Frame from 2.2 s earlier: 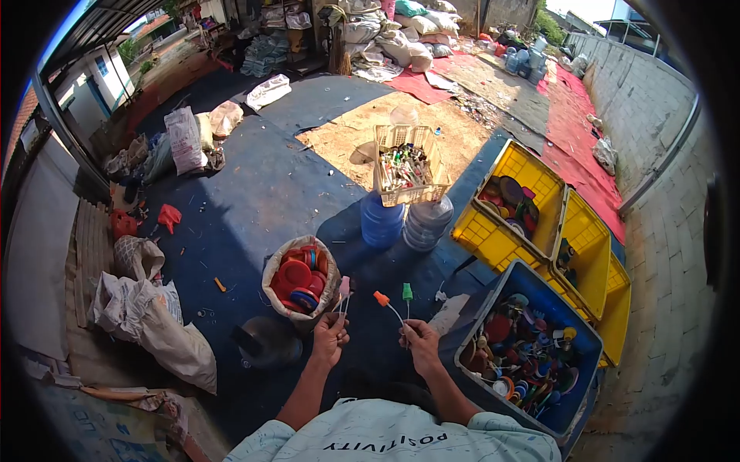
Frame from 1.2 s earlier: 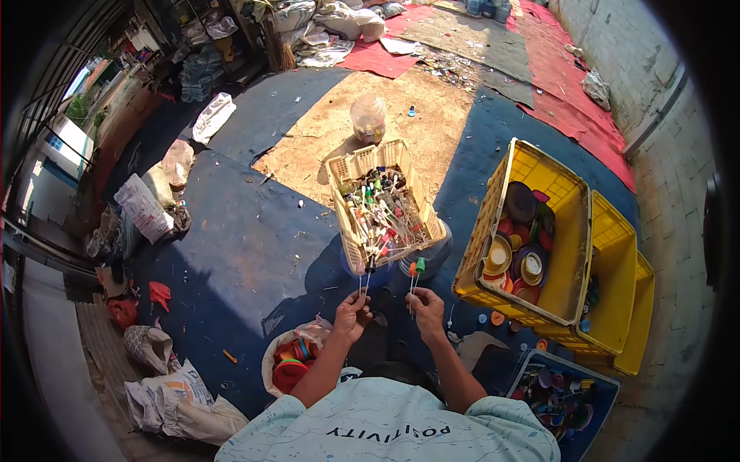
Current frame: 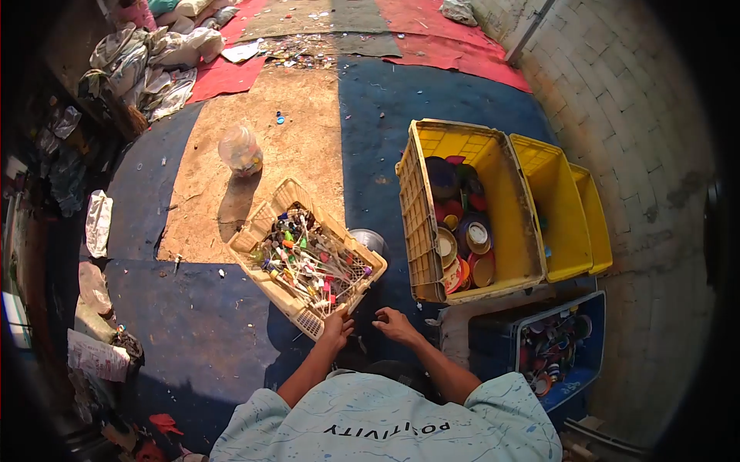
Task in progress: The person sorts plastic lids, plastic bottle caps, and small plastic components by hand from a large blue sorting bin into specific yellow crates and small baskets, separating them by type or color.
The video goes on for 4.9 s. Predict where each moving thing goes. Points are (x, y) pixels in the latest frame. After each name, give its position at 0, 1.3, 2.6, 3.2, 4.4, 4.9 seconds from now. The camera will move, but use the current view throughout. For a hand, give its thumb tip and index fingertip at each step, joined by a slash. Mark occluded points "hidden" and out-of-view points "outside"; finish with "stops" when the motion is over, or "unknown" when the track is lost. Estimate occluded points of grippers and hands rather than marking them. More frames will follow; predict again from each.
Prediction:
red round lid: hidden (536, 372) (535, 419) (530, 424) (556, 408) (518, 449)
red lid with worn white label: hidden hidden hidden hidden (525, 346) (503, 358)
left hand: (344, 306)/(348, 309) (541, 368)/(546, 362) (535, 427)/(527, 428) (530, 433)/(522, 434) (555, 416)/(547, 416) (514, 458)/(509, 455)
right hand: (374, 323)/(379, 313) (525, 441)/(526, 437) (535, 395)/(530, 388) (528, 393)/(524, 387) (580, 381)/(577, 378) (559, 411)/(557, 409)

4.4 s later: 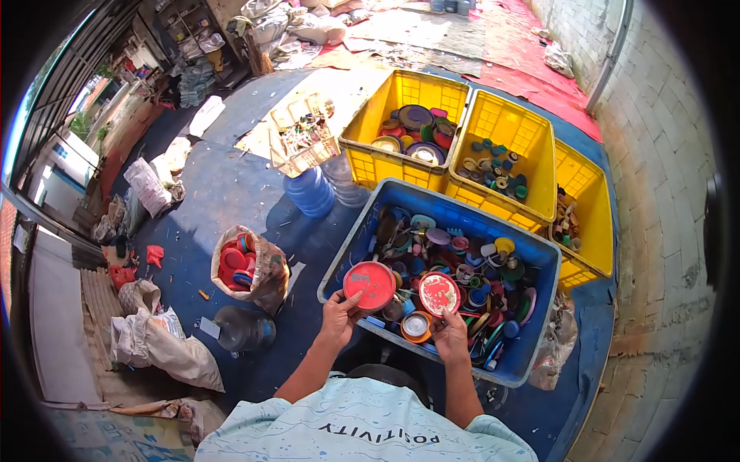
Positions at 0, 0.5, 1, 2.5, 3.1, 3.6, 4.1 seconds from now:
red round lid: (369, 285) (291, 297) (198, 278) (378, 90) hidden hidden hidden
red lid with worn white label: (439, 293) (398, 274) (297, 288) (424, 165) (431, 149) stops
left hand: (358, 293)/(353, 289) (278, 301)/(281, 301) (187, 284)/(191, 280) (368, 89)/(371, 91) (379, 126)/(382, 132) (377, 202)/(374, 204) (381, 294)/(380, 294)
right hand: (448, 309)/(447, 305) (372, 296)/(372, 291) (241, 276)/(240, 279) (395, 104)/(398, 108) (361, 139)/(368, 146) (311, 252)/(321, 256) (308, 365)/(316, 367)

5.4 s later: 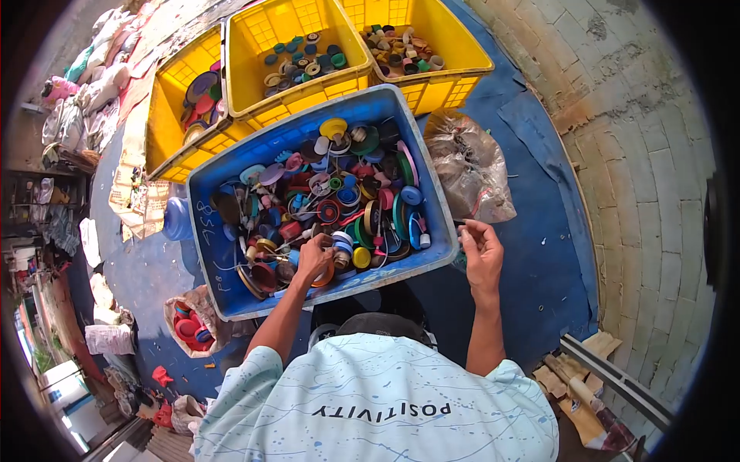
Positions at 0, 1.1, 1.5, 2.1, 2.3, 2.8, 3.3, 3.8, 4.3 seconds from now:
light blue bottle cap: (341, 240) (289, 237) (281, 247) (292, 243) (301, 241) (295, 210) (230, 71) hidden hidden
light blue bottle cap: (410, 195) (410, 195) (405, 194) (395, 194) (376, 199) (352, 194) (293, 59) hidden hidden
left hand: (335, 248)/(330, 241) (284, 242)/(283, 238) (278, 251)/(277, 249) (287, 250)/(288, 246) (298, 250)/(298, 246) (292, 216)/(289, 212) (218, 87)/(228, 93) (240, 235)/(246, 239) (256, 255)/(259, 257)
right hand: (465, 233)/(466, 223) (399, 233)/(402, 227) (401, 198)/(404, 189) (390, 197)/(398, 193) (376, 203)/(382, 196) (351, 195)/(352, 191) (301, 66)/(313, 69) (350, 206)/(354, 199) (311, 206)/(310, 202)

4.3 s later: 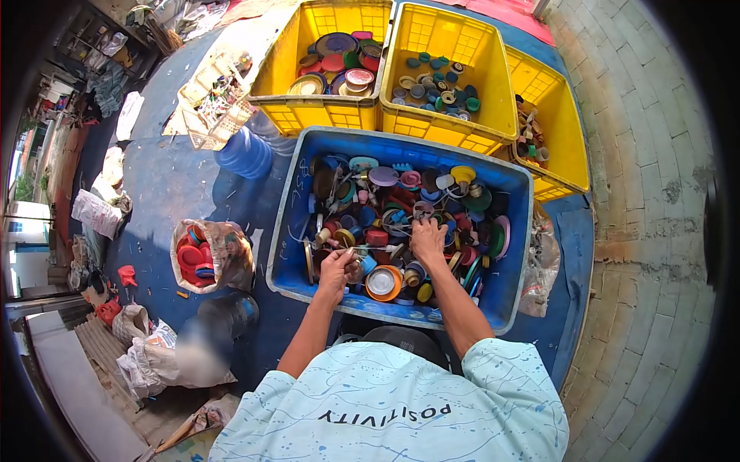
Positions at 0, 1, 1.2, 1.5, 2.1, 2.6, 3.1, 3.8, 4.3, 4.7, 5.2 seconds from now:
white spray pump with tube: hidden (451, 251) (445, 249) (445, 250) (450, 261) (441, 263) (344, 293) (195, 314) (168, 209) (211, 153) (179, 89)
yellow pump with tube: hidden hidden hidden hidden hidden (370, 258) (269, 339) (177, 330) (159, 240) (175, 164) (165, 105)
left hand: (350, 249)/(350, 252) (397, 224)/(400, 231) (390, 225)/(396, 230) (395, 222)/(398, 225) (393, 223)/(398, 225) (390, 279)/(389, 279) (295, 348)/(295, 346) (192, 341)/(191, 339) (172, 252)/(170, 248) (181, 177)/(181, 175) (171, 104)/(174, 105)
right hand: (418, 231)/(416, 227) (452, 277)/(447, 275) (447, 275)/(443, 274) (448, 275)/(444, 275) (451, 287)/(448, 286) (440, 291)/(437, 289) (346, 323)/(347, 318) (204, 333)/(206, 330) (173, 227)/(174, 226) (208, 170)/(210, 169) (177, 99)/(181, 101)

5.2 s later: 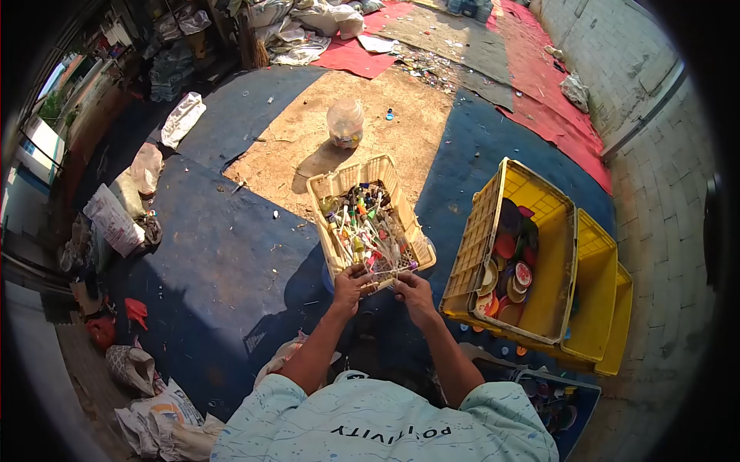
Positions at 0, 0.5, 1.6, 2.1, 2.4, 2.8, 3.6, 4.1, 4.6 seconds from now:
white pump with tube: hidden hidden hidden hidden hidden (529, 436) (522, 449) (540, 435) (559, 408)
turquoise spray pump with tube: hidden hidden hidden hidden hidden hidden (554, 424) (559, 445) (565, 441)
left hand: (372, 274)/(366, 267) (371, 291)/(368, 293) outside (513, 445)/(513, 440) (511, 440)/(511, 437) (524, 446)/(520, 443) (525, 454)/(521, 453) (540, 441)/(536, 442) (555, 413)/(553, 410)
right hand: (396, 281)/(393, 279) (401, 321)/(410, 314) outside outside outside (554, 458)/(558, 452) (546, 430)/(543, 429) (549, 458)/(546, 457) (555, 456)/(553, 454)

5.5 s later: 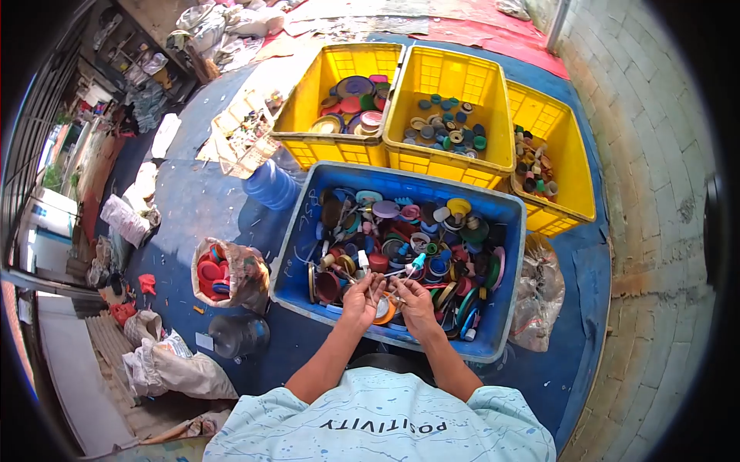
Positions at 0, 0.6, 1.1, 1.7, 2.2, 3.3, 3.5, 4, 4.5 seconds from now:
white pump with tube: (363, 261) (339, 284) (349, 279) (210, 254) (176, 221) (209, 111) (210, 110) hidden hidden
turquoise spray pump with tube: (416, 263) (394, 250) (346, 262) (208, 258) (180, 215) (214, 103) (223, 93) hidden hidden
pale pink pump with tube: hidden (400, 267) (369, 283) (234, 265) hidden hidden hidden hidden hidden
left hand: (367, 275)/(371, 273) (343, 298)/(348, 298) (350, 293)/(356, 290) (209, 268)/(214, 266) (177, 231)/(181, 229) (208, 115)/(210, 116) (209, 103)/(220, 114) (233, 128)/(234, 132) (257, 144)/(258, 149)
right hand: (400, 283)/(395, 280) (382, 281)/(380, 279) (360, 296)/(360, 288) (219, 267)/(219, 264) (185, 225)/(187, 226) (214, 108)/(215, 111) (221, 102)/(226, 104) (238, 135)/(247, 136) (240, 205)/(251, 205)

